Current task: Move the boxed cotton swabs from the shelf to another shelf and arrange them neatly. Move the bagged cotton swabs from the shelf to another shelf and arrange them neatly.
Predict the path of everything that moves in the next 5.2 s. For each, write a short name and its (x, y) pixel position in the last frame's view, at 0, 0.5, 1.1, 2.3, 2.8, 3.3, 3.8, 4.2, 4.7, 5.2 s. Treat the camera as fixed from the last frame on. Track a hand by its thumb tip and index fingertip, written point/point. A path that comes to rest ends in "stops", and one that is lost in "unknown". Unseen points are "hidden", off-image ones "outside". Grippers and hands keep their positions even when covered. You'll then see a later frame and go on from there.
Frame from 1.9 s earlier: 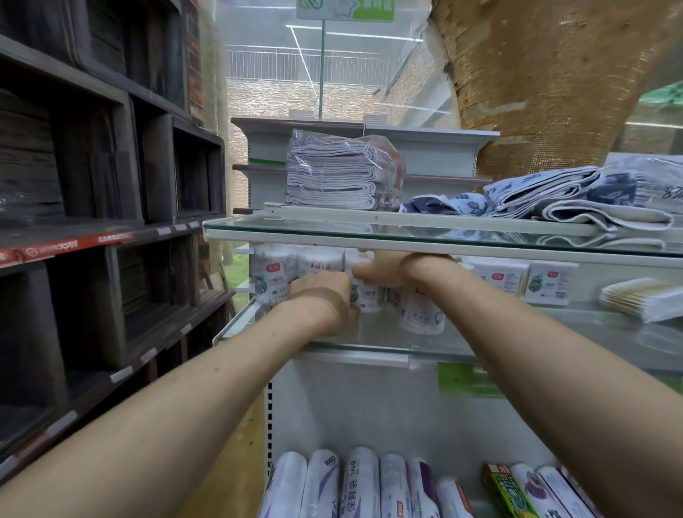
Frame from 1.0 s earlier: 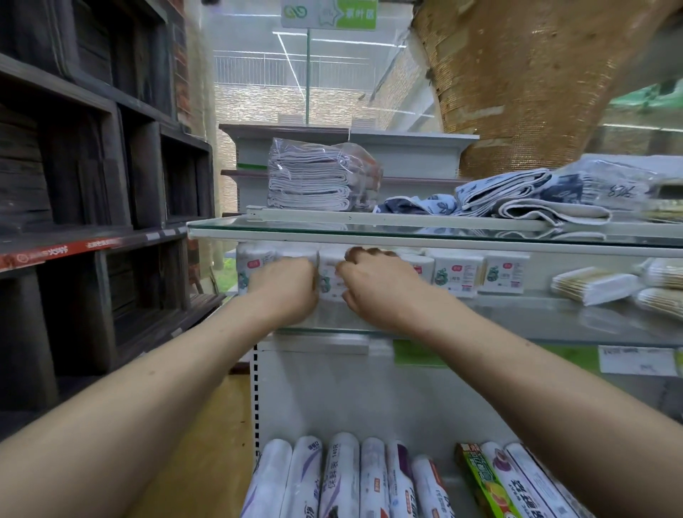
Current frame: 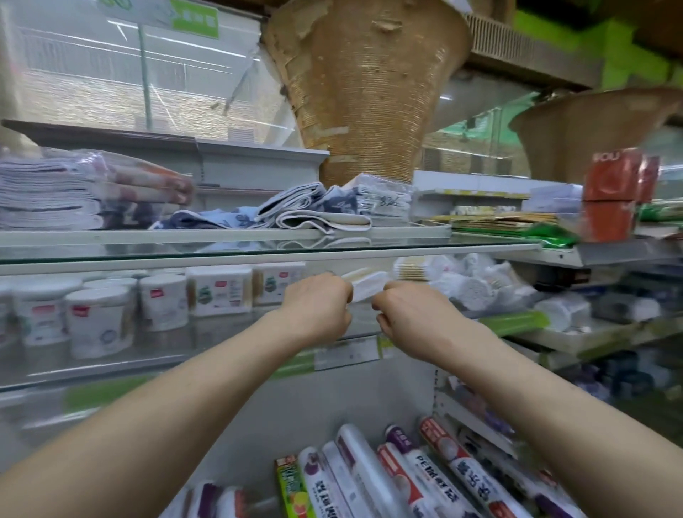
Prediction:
round tub of cotton swabs: (472, 292) (473, 291) (475, 290) (409, 304) (262, 315) (83, 334) outside outside outside outside
left hand: (346, 302)/(348, 292) (407, 302)/(403, 294) (435, 297)/(430, 293) (411, 328)/(404, 280) (266, 301)/(261, 314) (68, 304)/(106, 317) outside outside outside outside
right hand: (383, 306)/(382, 311) (465, 294)/(456, 289) (474, 291)/(477, 269) (389, 265)/(400, 294) (250, 311)/(240, 307) (81, 369)/(98, 286) outside outside outside outside

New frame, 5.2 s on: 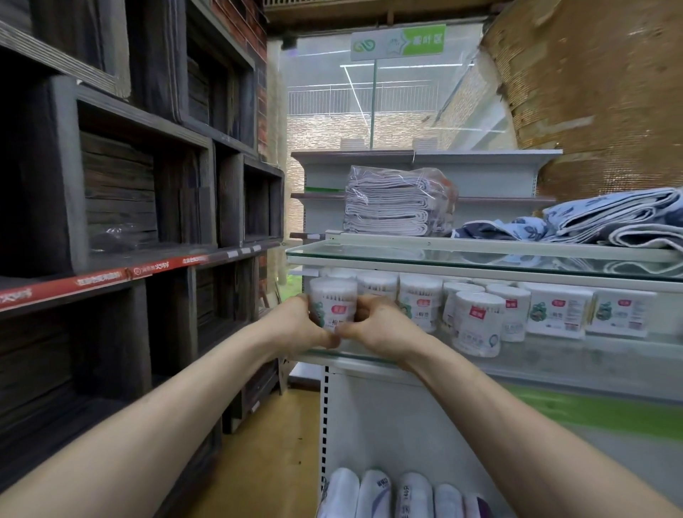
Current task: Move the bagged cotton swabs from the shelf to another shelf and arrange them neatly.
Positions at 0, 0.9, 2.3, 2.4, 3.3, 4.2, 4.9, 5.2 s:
bag of cotton swabs: outside outside outside outside outside (652, 341) (620, 320) (611, 326)
left hand: (341, 345)/(336, 320) (329, 341)/(331, 329) (580, 342)/(585, 349) (624, 343)/(628, 351) outside outside outside outside
right hand: (331, 329)/(333, 311) (326, 323)/(332, 310) (610, 342)/(594, 352) (653, 346)/(639, 360) outside outside outside outside

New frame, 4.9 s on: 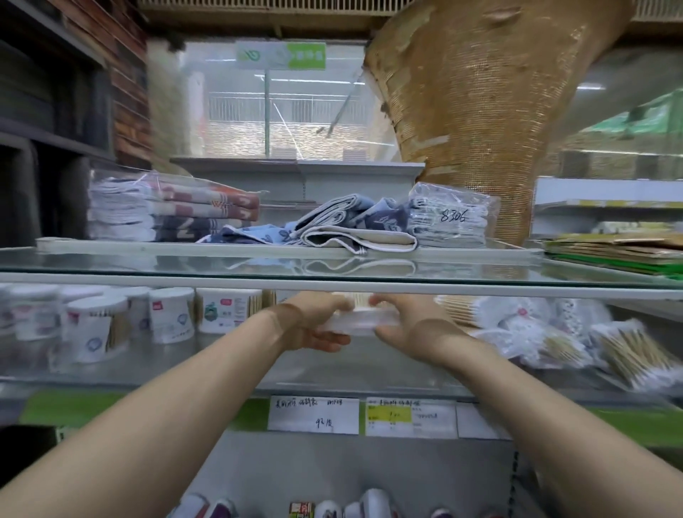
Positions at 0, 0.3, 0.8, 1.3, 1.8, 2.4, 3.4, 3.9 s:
bag of cotton swabs: (361, 314) (342, 320) (282, 323) (271, 324) (295, 318) (283, 311) (295, 322) (296, 322)
left hand: (354, 305)/(350, 316) (324, 338)/(331, 313) (265, 306)/(261, 309) (247, 310)/(250, 312) (246, 316)/(242, 316) (277, 329)/(268, 300) (248, 321)/(249, 319) (262, 340)/(261, 333)
right hand: (375, 323)/(367, 293) (360, 308)/(358, 301) (281, 308)/(276, 321) (265, 310)/(278, 311) (283, 307)/(287, 321) (265, 300)/(257, 314) (292, 319)/(306, 305) (287, 338)/(289, 324)

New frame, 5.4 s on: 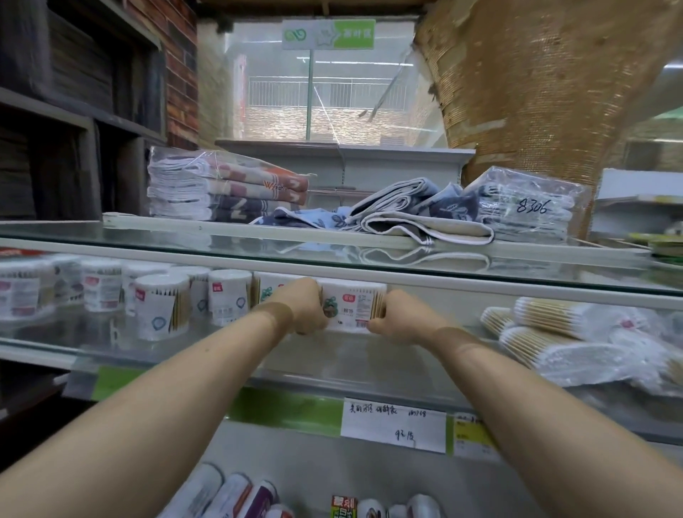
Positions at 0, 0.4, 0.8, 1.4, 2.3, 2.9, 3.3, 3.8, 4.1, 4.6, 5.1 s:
bag of cotton swabs: (571, 318) (571, 318) (571, 318) (571, 318) (571, 318) (532, 314) (533, 312) (422, 323) (356, 327) (324, 317) (321, 303)
left hand: (324, 318)/(328, 317) (317, 313)/(317, 319) (321, 308)/(318, 314) (399, 308)/(386, 317) (515, 322)/(497, 323) (484, 328)/(476, 328) (478, 318)/(464, 326) (410, 326)/(409, 324) (338, 342)/(354, 308) (318, 301)/(314, 283) (304, 273)/(309, 290)
right hand: (369, 323)/(369, 322) (370, 320)/(371, 320) (369, 319)/(376, 326) (434, 321)/(445, 332) (590, 321)/(606, 316) (518, 305)/(546, 317) (513, 310)/(531, 311) (450, 361)/(465, 296) (379, 327)/(391, 298) (347, 302)/(338, 298) (325, 313)/(326, 299)

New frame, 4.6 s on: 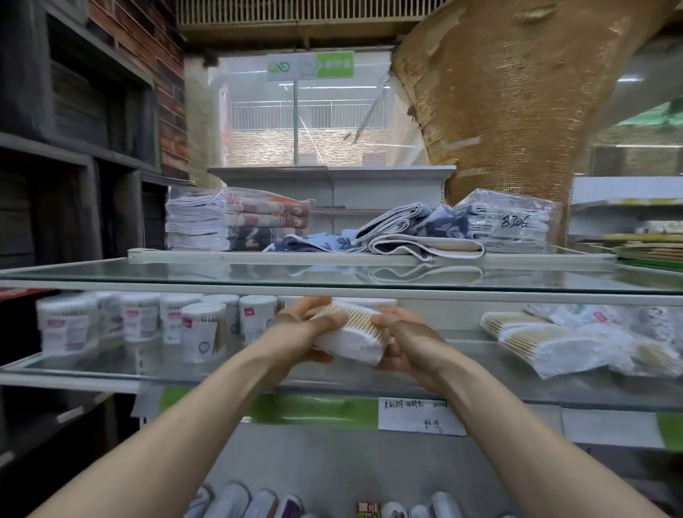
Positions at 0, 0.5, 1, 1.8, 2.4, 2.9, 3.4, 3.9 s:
bag of cotton swabs: (351, 331) (348, 319) (347, 329) (352, 326) (355, 332) (317, 328) (304, 324) (303, 321)
left hand: (346, 318)/(338, 303) (331, 295)/(335, 309) (344, 305)/(344, 309) (336, 317)/(333, 316) (347, 353)/(344, 340) (301, 345)/(296, 338) (289, 334)/(278, 330) (282, 325)/(274, 320)
right hand: (370, 317)/(360, 314) (352, 327)/(352, 316) (353, 321)/(362, 329) (364, 321)/(365, 325) (365, 340)/(364, 333) (331, 341)/(346, 338) (317, 332)/(326, 336) (319, 329)/(327, 336)

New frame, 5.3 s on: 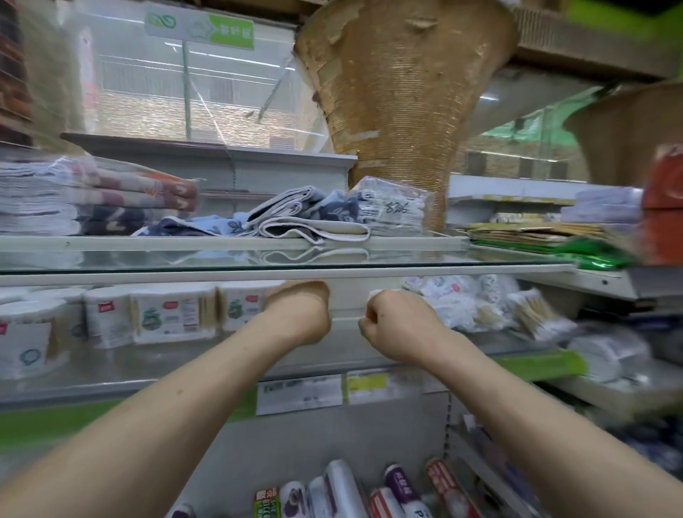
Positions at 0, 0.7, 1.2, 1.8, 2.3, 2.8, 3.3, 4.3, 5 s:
bag of cotton swabs: (418, 318) (418, 318) (412, 320) (376, 307) (311, 331) (262, 350) (217, 324) (230, 347) (266, 323)
left hand: (321, 310)/(318, 310) (379, 301)/(368, 308) (408, 302)/(394, 321) (366, 320)/(360, 316) (289, 311)/(284, 316) (205, 285)/(212, 319) (214, 275)/(224, 327) (208, 337)/(215, 326) (248, 332)/(249, 329)
right hand: (364, 316)/(372, 323) (438, 294)/(445, 297) (425, 300)/(444, 296) (386, 297)/(390, 285) (319, 343)/(316, 332) (259, 354)/(250, 345) (175, 356)/(200, 296) (275, 304)/(256, 313) (284, 328)/(288, 326)

